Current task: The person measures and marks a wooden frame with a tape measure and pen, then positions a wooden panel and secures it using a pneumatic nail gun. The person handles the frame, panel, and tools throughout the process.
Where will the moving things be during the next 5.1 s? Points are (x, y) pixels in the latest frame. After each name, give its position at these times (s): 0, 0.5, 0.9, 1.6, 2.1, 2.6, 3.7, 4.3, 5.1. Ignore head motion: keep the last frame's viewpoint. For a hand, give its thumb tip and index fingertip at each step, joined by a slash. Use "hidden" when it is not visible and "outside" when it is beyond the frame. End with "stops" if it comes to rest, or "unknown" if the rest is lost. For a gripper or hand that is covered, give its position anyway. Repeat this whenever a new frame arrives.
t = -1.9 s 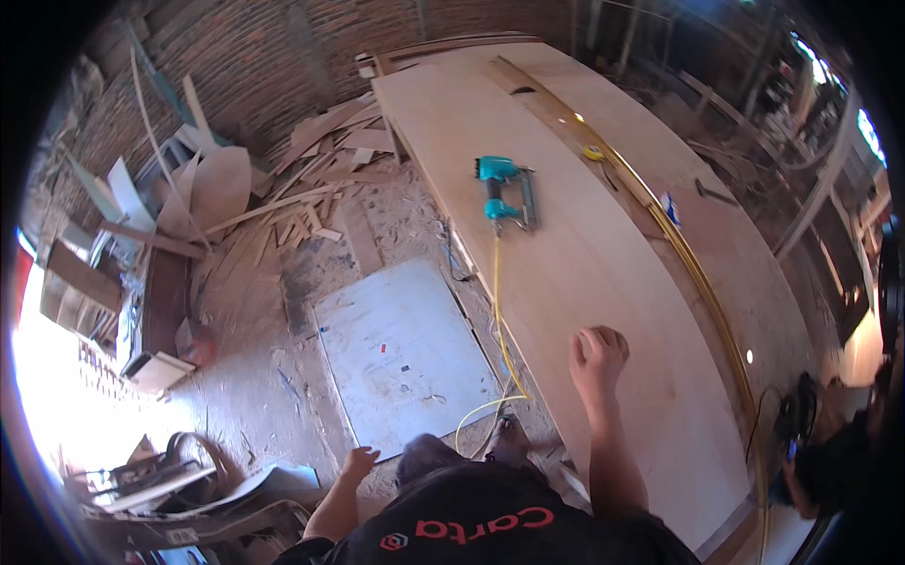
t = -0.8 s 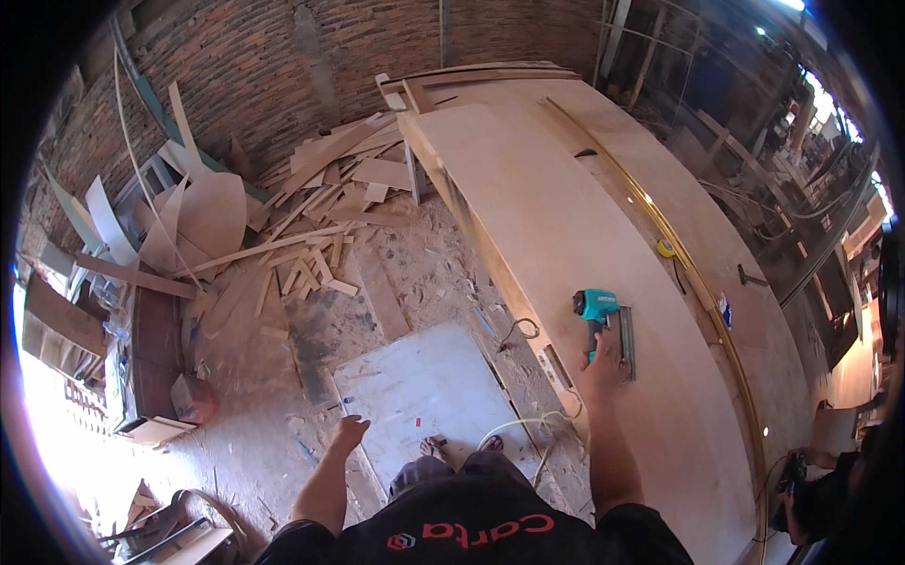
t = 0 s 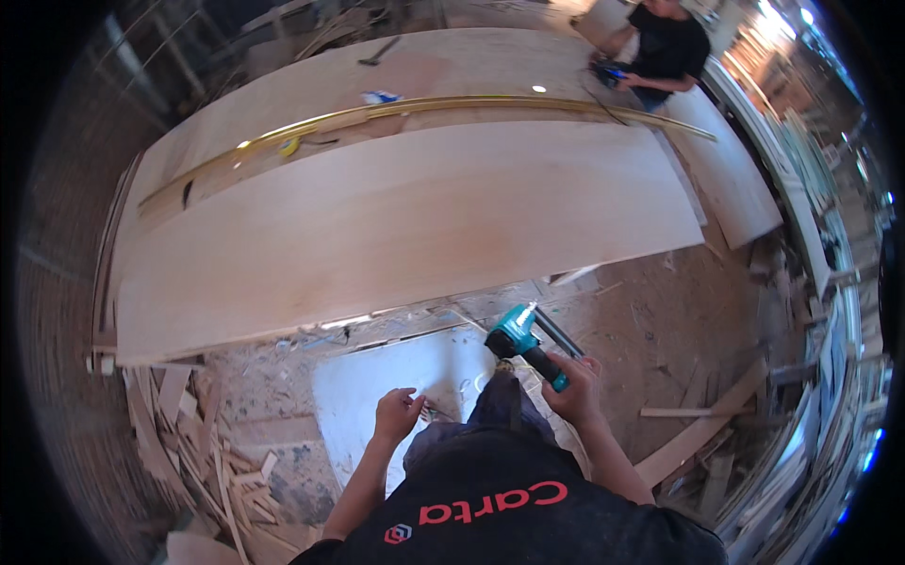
teal pneumatic nail gun: (532, 346) (704, 302) (697, 195) (672, 173) (680, 176) stops
long wooden frame with plywood panel: (403, 226) (403, 226) (403, 226) (403, 226) (459, 211) (457, 202) (393, 132) (409, 159) (544, 169)
left hand: (423, 399)/(413, 391) (518, 276)/(505, 251) (523, 282)/(499, 263) (423, 336)/(411, 353) (405, 309)/(407, 318) (413, 300)/(416, 312) (375, 233)/(376, 250) (234, 292)/(259, 280) (235, 320)/(241, 307)
right hand: (548, 383)/(551, 356) (697, 336)/(709, 320) (698, 218)/(701, 207) (671, 196)/(672, 184) (620, 160)/(622, 147) (543, 143)/(547, 133) (575, 34)/(582, 24) (625, 126)/(640, 108) (638, 258)/(651, 248)

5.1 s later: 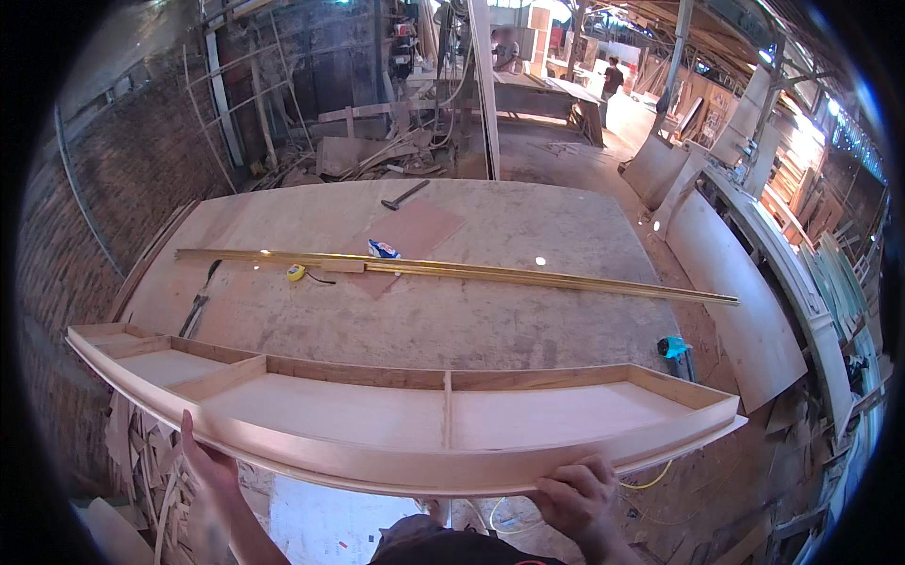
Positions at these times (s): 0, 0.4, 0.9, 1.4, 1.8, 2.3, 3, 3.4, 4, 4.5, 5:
long wooden frame with plywood panel: (389, 410) (378, 453) (367, 456) (308, 444) (324, 445) (364, 430) (364, 408) (329, 398) (200, 361) stops
left hand: (182, 414)/(196, 403) (199, 466)/(219, 462) (272, 488)/(286, 489) (292, 493)/(298, 496) (318, 503)/(324, 507) (304, 477)/(311, 477) (308, 460)/(314, 467) (310, 452)/(319, 459) outside outside (216, 551)/(223, 556)
right hand: (530, 490)/(540, 486) (518, 544)/(522, 544) (516, 540)/(526, 531) (518, 532)/(529, 527) (550, 532)/(553, 530) (521, 506)/(529, 501) (515, 491)/(522, 482) (516, 480)/(527, 472) (336, 392)/(340, 383) (198, 398)/(198, 392) (143, 331)/(145, 328)

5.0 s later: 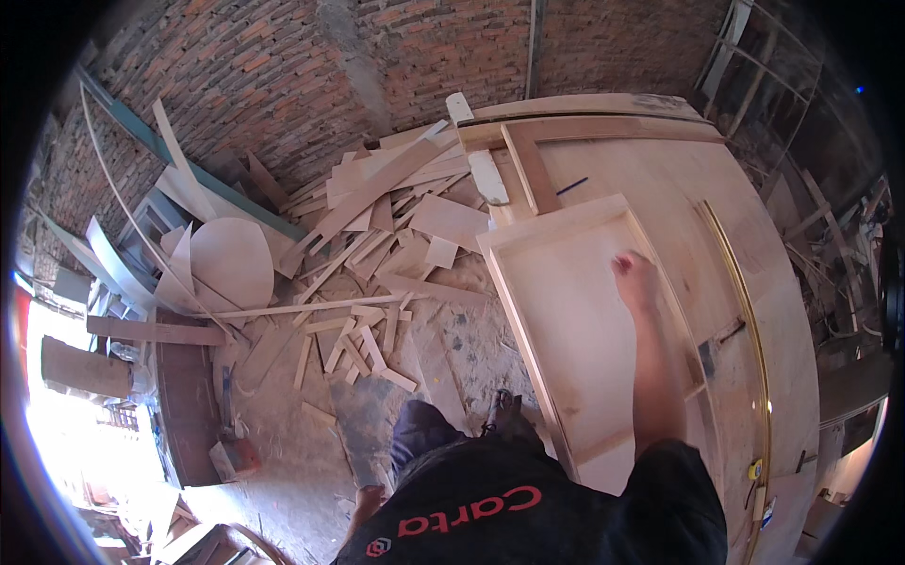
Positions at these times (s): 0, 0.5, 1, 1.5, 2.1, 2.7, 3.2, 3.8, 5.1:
blue pen: (571, 186) (581, 193) (541, 184) (525, 130) (506, 344) (466, 523) outside outside (757, 457)
L-shaped wooden try square: (552, 136) (552, 136) (536, 135) (540, 105) (543, 120) stops
left hand: (389, 481)/(389, 486) (334, 360)/(336, 363) (354, 302)/(355, 307) (359, 289)/(358, 295) (451, 185)/(446, 184) (560, 383)/(560, 383) (636, 488)/(647, 486) (613, 530)/(627, 518) (487, 497)/(488, 495)
right hand: (614, 262)/(619, 260) (578, 195)/(589, 199) (530, 202)/(555, 186) (508, 148)/(532, 143) (496, 344)/(506, 347) (461, 517)/(466, 521) outside outside (744, 457)/(757, 454)

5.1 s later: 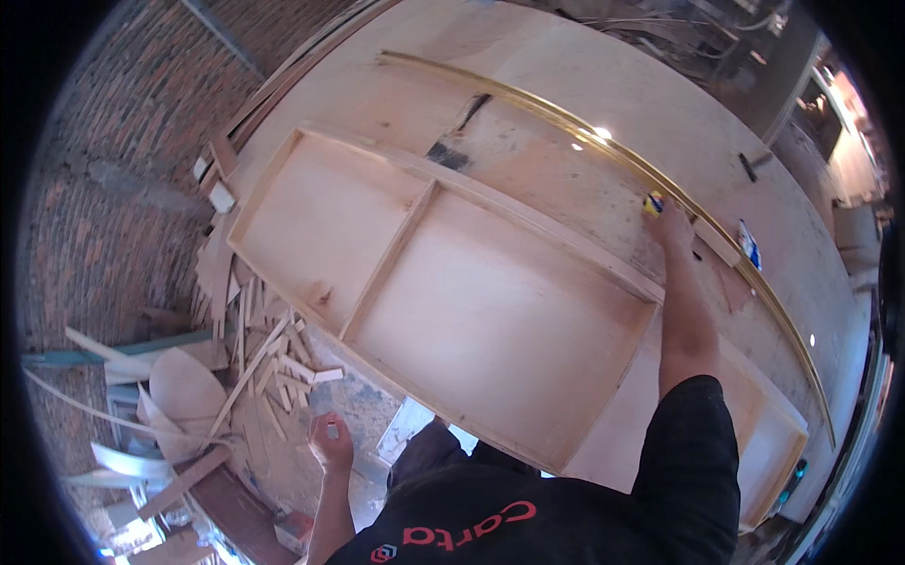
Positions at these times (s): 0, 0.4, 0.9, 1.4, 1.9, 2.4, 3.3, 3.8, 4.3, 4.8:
blue pen: (659, 202) (668, 209) (654, 401) (597, 548) outside outside (730, 523) (727, 525) (725, 525) (740, 524)
yellow tape measure: (652, 205) (654, 216) (556, 477) (599, 546) outside (768, 524) (762, 497) (754, 504) stops
left hand: (336, 420)/(334, 417) (373, 399)/(370, 394) (538, 396)/(558, 424) (588, 538)/(596, 525) outside/(678, 554) (761, 519)/(767, 512) (763, 487)/(765, 480) (758, 495)/(756, 491) stops
right hand: (644, 214)/(664, 200) (638, 223)/(660, 211) (522, 459)/(564, 446) (595, 547)/(597, 537) outside (715, 557)/(712, 557) (734, 518)/(728, 520) (730, 521)/(726, 522) (730, 521)/(726, 520) (737, 531)/(739, 523)

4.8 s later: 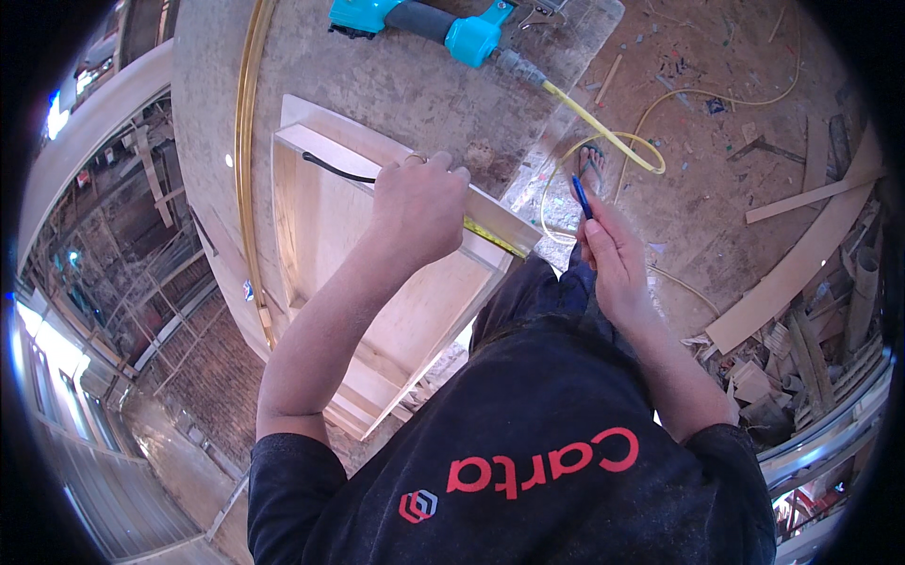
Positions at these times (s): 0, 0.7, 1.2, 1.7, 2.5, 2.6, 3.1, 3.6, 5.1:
blue pen: (583, 201) (576, 218) (555, 227) (551, 230) (552, 231) (552, 231) (547, 233) (546, 232) (585, 247)
yellow tape measure: (464, 222) (463, 223) (463, 225) (462, 226) (463, 228) (462, 227) (462, 226) (462, 227) (459, 293)
left hand: (451, 209)/(447, 189) (450, 211)/(447, 186) (449, 213)/(446, 188) (449, 214)/(445, 188) (450, 216)/(443, 191) (450, 216)/(444, 191) (450, 216)/(444, 193) (449, 216)/(441, 192) (450, 300)/(448, 292)
right hand: (587, 230)/(576, 203) (555, 225)/(547, 221) (531, 232)/(532, 230) (527, 235)/(527, 233) (527, 234)/(527, 233) (528, 234)/(528, 233) (521, 238)/(520, 230) (520, 235)/(518, 229) (523, 281)/(538, 244)

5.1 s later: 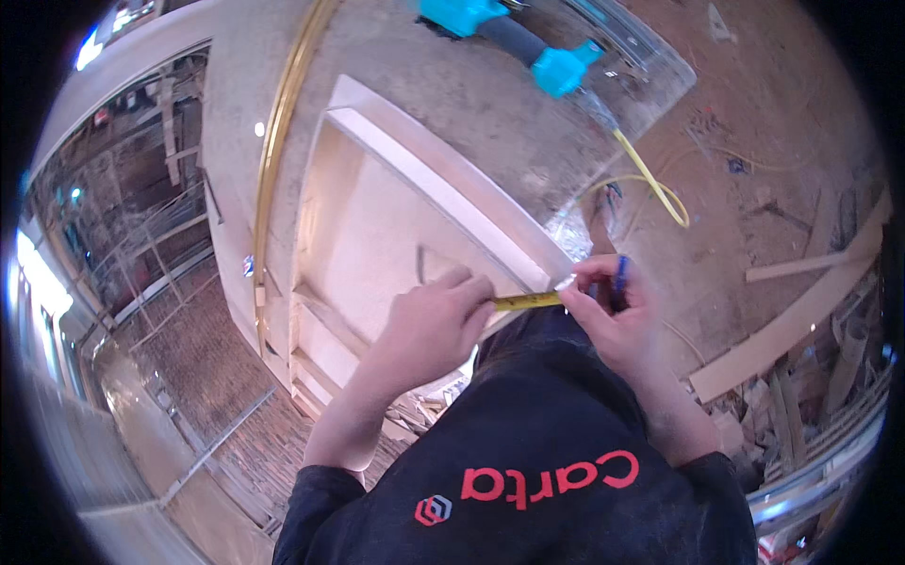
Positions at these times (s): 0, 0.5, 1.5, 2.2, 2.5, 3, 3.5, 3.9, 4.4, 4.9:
blue pen: (621, 280) (579, 246) (601, 276) (593, 287) (592, 285) (588, 285) (614, 273) (599, 288) (605, 284) (589, 281)
yellow tape measure: (495, 304) (579, 279) (605, 301) (592, 308) (591, 308) (590, 305) (613, 300) (599, 313) (605, 308) (602, 306)
left hand: (484, 308)/(482, 301) (464, 186)/(462, 193) (341, 93)/(339, 92) (340, 91)/(339, 91) (339, 91)/(338, 90) (342, 87)/(340, 87) (282, 112)/(264, 110) (352, 287)/(342, 283) (498, 328)/(500, 316) (568, 292)/(584, 280)
right hand: (561, 302)/(576, 269) (543, 309)/(565, 236) (579, 313)/(595, 278) (567, 316)/(587, 281) (568, 316)/(587, 280) (567, 315)/(588, 279) (581, 311)/(599, 273) (574, 316)/(588, 292) (581, 323)/(601, 281) (587, 332)/(582, 284)

